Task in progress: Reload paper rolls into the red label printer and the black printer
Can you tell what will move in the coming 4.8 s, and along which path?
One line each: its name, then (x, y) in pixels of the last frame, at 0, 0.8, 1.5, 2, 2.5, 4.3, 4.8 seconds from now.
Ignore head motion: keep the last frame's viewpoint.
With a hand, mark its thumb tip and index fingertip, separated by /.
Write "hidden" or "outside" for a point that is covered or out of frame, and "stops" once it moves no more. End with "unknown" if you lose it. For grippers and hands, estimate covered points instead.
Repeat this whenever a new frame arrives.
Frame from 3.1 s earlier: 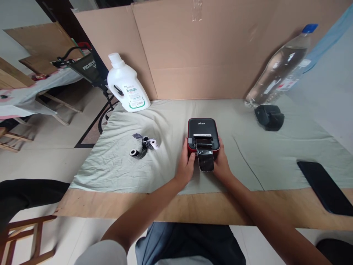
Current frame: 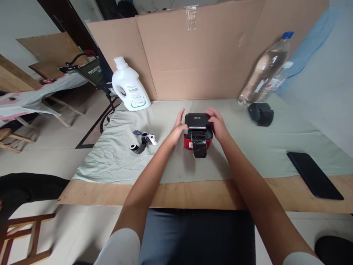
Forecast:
paper roll with long black tail: hidden hidden (203, 139) (192, 128) (175, 113) (151, 122) (151, 122)
black paper roll with white end: (135, 148) (135, 148) (135, 148) (135, 148) (135, 148) (168, 120) (195, 127)
left hand: (187, 127)/(186, 110) (187, 130)/(186, 118) (187, 130)/(186, 118) (187, 129)/(187, 117) (188, 128)/(189, 121) unknown
right hand: (208, 121)/(206, 110) (210, 115)/(203, 110) (198, 120)/(196, 121) unknown

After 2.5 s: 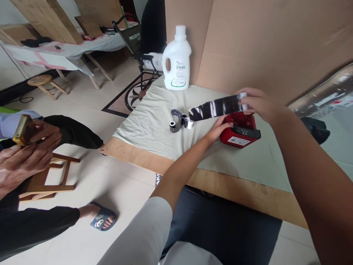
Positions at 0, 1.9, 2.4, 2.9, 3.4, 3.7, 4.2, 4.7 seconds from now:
red label printer with black lid: (240, 131) hidden (244, 124) (242, 124) (241, 123) (240, 126) stops
paper roll with long black tail: (238, 102) (190, 106) stops
black paper roll with white end: (173, 126) (226, 108) (242, 123) (240, 124) (241, 125) hidden hidden hidden
right hand: (232, 101)/(230, 98) (223, 111)/(223, 108) (247, 124)/(240, 117) (242, 125)/(233, 119) (268, 104)/(264, 105) (258, 116)/(259, 115) (255, 125)/(254, 117) (257, 125)/(252, 119)

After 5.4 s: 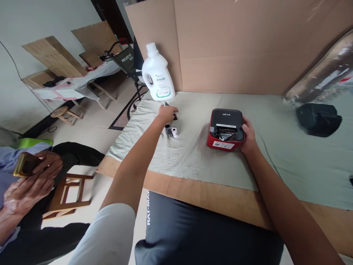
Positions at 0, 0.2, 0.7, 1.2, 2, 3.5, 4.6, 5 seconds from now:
red label printer with black lid: (226, 130) (226, 130) (226, 130) (226, 130) (166, 101) stops
small black printer: (319, 119) (319, 119) (319, 119) (319, 119) (319, 119) hidden (226, 131) (226, 133)
paper roll with long black tail: (174, 115) (158, 112) (142, 140) stops
left hand: (173, 117)/(177, 112) (161, 113)/(156, 111) (146, 140)/(139, 140) (203, 132)/(201, 129) (159, 101)/(160, 103) (196, 173)/(202, 158) (195, 171)/(201, 158) (197, 152)/(200, 147)
right hand: (241, 124)/(238, 117) (241, 124)/(237, 118) (243, 124)/(239, 120) (225, 148)/(235, 130) unknown

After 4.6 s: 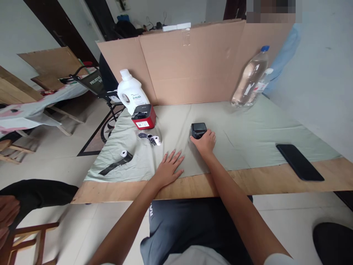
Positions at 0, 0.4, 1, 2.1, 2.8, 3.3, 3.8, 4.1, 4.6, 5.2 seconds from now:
black paper roll with white end: hidden hidden hidden hidden hidden hidden hidden (198, 131) (178, 147) (133, 147)
left hand: (182, 170)/(184, 157) (180, 152)/(182, 148) (194, 139)/(195, 137) (195, 136)/(192, 132) (194, 131)/(192, 129) (193, 124)/(193, 120) (196, 131)/(197, 130) (196, 131)/(198, 127) (174, 143)/(176, 145) (138, 147)/(136, 148)
right hand: (192, 137)/(205, 130) (206, 125)/(206, 125) (211, 127)/(204, 129) stops

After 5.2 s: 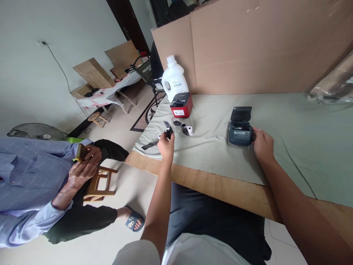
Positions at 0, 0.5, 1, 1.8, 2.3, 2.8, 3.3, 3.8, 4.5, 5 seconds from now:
paper roll with long black tail: (160, 138) (160, 138) (159, 139) (240, 125) (242, 125) (242, 128) (240, 128) (240, 140) (244, 144) (241, 147)
black paper roll with white end: (168, 133) (176, 138) stops
left hand: (172, 134)/(170, 135) (176, 138)/(167, 137) (161, 138)/(159, 132) (240, 144)/(230, 129) (243, 151)/(238, 137) (241, 152)/(239, 138) (240, 153)/(245, 143) (238, 155)/(247, 149) (243, 160)/(253, 162) (244, 155)/(245, 141)
right hand: (258, 130)/(250, 128) (257, 131)/(250, 128) (254, 131)/(247, 130) (242, 125)/(240, 122) (244, 126)/(240, 123) (242, 126)/(238, 126) (251, 113)/(248, 110) (245, 130)/(252, 131) (245, 131)/(252, 132) (246, 128)/(252, 136)

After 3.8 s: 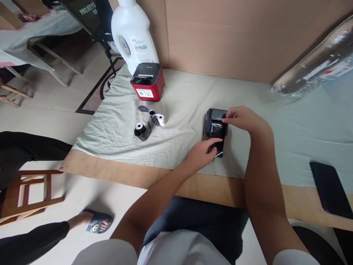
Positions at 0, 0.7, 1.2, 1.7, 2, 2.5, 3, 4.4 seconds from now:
red label printer with black lid: (147, 82) (147, 82) (147, 82) (147, 82) (147, 82) (147, 82) (147, 82) (206, 94)
small black printer: (216, 125) (216, 123) (216, 125) (219, 130) (224, 127) (297, 108) (300, 109) (310, 110)
paper roll with long black tail: (217, 133) (220, 137) (219, 142) hidden hidden hidden hidden hidden
left hand: (215, 149)/(222, 142) (219, 155)/(227, 156) (221, 151)/(222, 134) (205, 138)/(206, 121) (213, 134)/(214, 115) (279, 120)/(284, 101) (286, 121)/(290, 103) (185, 98)/(190, 91)
right hand: (222, 121)/(228, 122) (221, 121)/(228, 123) (222, 118)/(227, 127) (226, 130)/(222, 122) (223, 135)/(227, 119) (316, 107)/(302, 105) (320, 103)/(298, 108) (204, 113)/(228, 88)

